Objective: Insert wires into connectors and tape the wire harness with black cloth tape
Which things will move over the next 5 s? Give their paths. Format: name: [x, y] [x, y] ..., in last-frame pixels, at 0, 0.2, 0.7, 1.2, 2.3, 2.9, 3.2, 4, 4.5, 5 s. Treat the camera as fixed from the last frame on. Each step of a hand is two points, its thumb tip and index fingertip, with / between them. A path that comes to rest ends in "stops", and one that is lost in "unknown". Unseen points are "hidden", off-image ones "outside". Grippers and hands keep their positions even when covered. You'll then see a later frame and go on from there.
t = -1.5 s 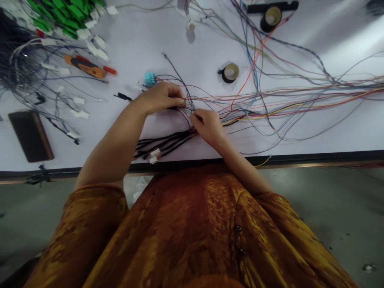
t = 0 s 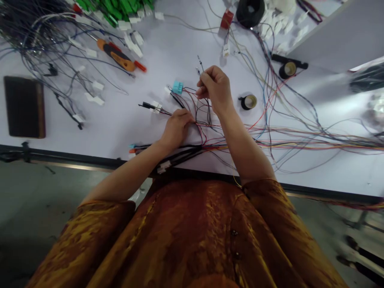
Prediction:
multicolored wire harness: [205, 141] [206, 141] [207, 142] [208, 140] [208, 139] [206, 138] [204, 136] [205, 137] [205, 139] [220, 138]
light blue connector: [178, 87] [178, 87] [178, 87] [178, 87] [182, 80] [175, 90] [176, 93] [171, 92] [176, 96] [181, 97]
left hand: [189, 122]/[195, 124] [191, 121]/[196, 122] [196, 121]/[196, 124] [195, 122]/[197, 122] [189, 89]/[186, 78] [172, 79]/[176, 81] [172, 83]/[171, 84] [168, 84]/[165, 86] [173, 90]/[171, 92] [182, 94]/[181, 91]
right hand: [200, 74]/[202, 79] [202, 71]/[205, 80] [205, 85]/[208, 87] [225, 106]/[223, 111] [212, 64]/[212, 76] [192, 95]/[196, 101] [189, 98]/[194, 104] [187, 103]/[190, 110] [182, 102]/[186, 110] [188, 103]/[187, 109]

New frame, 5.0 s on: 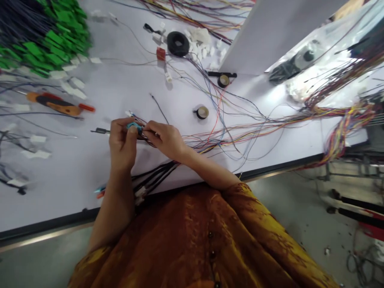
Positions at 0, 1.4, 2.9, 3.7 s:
multicolored wire harness: [186, 152] [191, 149] [175, 157] [175, 158]
light blue connector: [134, 128] [138, 125] [125, 122] [123, 127]
left hand: [135, 125]/[134, 122] [244, 86]/[250, 91] [130, 126]/[120, 124] [116, 126]/[120, 119]
right hand: [143, 131]/[146, 136] [239, 130]/[243, 129] [142, 122]/[147, 127] [143, 130]/[148, 136]

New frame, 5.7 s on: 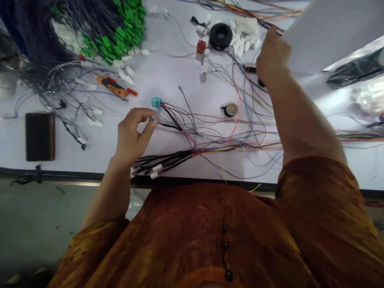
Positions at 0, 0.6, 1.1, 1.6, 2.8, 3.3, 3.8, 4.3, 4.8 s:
small white connector: hidden [288, 61] [216, 154] [225, 140] hidden [226, 139] [214, 144] [176, 149] [175, 148]
left hand: [155, 123]/[155, 115] [197, 144]/[196, 130] [217, 151]/[215, 155] [227, 144]/[228, 144] [228, 142]/[232, 140] [226, 141]/[230, 138] [214, 145]/[215, 144] [177, 152]/[175, 145] [176, 152]/[175, 145]

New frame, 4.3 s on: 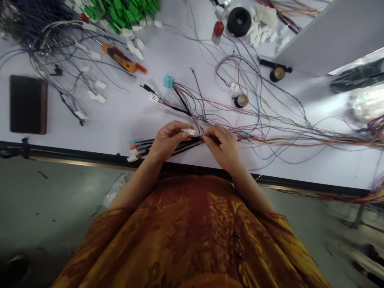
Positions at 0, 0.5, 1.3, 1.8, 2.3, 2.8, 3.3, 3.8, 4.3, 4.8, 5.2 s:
small white connector: [190, 132] [188, 131] [192, 136] [184, 119] hidden hidden hidden hidden hidden [179, 105] [179, 106]
left hand: [191, 135]/[188, 129] [189, 135]/[187, 128] [194, 139]/[192, 133] [189, 121]/[191, 119] [194, 121]/[194, 117] [190, 113]/[192, 115] [187, 117]/[191, 118] [187, 118]/[193, 117] [189, 117]/[193, 115] [182, 100]/[182, 99] [182, 109]/[178, 97]
right hand: [206, 137]/[205, 141] [205, 136]/[204, 141] [198, 138]/[199, 144] [213, 125]/[209, 124] [211, 124]/[210, 127] [207, 131]/[202, 132] [203, 151]/[199, 140] [220, 117]/[215, 117] [205, 96]/[208, 97] [194, 106]/[196, 112] [197, 108]/[197, 114]

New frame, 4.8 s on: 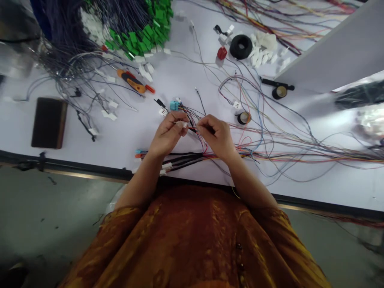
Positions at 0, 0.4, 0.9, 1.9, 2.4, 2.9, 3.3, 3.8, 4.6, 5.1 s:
small white connector: [183, 125] [184, 126] [185, 128] [174, 124] [188, 112] [188, 112] [188, 112] [188, 112] [182, 108] [177, 121]
left hand: [186, 121]/[186, 119] [186, 129]/[182, 117] [190, 132]/[187, 121] [176, 123]/[176, 116] [254, 152]/[259, 152] [254, 150]/[254, 151] [254, 150]/[253, 151] [255, 152]/[256, 152] [181, 110]/[177, 110] [174, 121]/[167, 118]
right hand: [198, 127]/[199, 132] [200, 128]/[200, 133] [196, 131]/[195, 136] [261, 143]/[257, 144] [271, 138]/[272, 141] [265, 138]/[258, 137] [353, 146]/[316, 162] unknown

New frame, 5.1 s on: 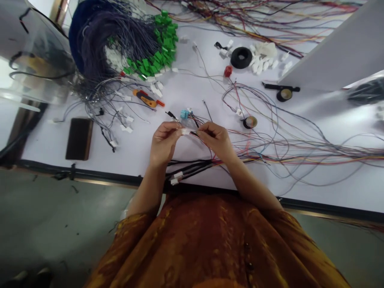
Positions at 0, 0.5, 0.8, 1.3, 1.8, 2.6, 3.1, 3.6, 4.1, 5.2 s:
multicolored wire harness: [214, 157] [215, 158] [215, 158] [215, 155] [217, 158] [215, 167] [213, 162] [212, 162] [213, 163] [217, 158]
light blue connector: [185, 114] [185, 114] [185, 114] [186, 111] [187, 114] [189, 121] [189, 119] [189, 119] [184, 120] [178, 123]
small white connector: [185, 131] [187, 134] [186, 131] [184, 98] [183, 102] hidden hidden hidden hidden hidden
left hand: [183, 131]/[177, 129] [185, 135]/[179, 133] [183, 134]/[178, 132] [186, 118]/[185, 109] [195, 101]/[194, 108] [198, 125]/[197, 128] [204, 128]/[199, 138] [205, 128]/[198, 139] [200, 128]/[196, 137] [195, 130]/[194, 132]
right hand: [197, 132]/[198, 136] [199, 135]/[201, 140] [195, 139]/[195, 140] [195, 105]/[195, 114] [195, 116]/[192, 125] [202, 137]/[205, 145] [202, 130]/[201, 132] [187, 104]/[191, 110] [195, 116]/[194, 119] [228, 101]/[224, 107]

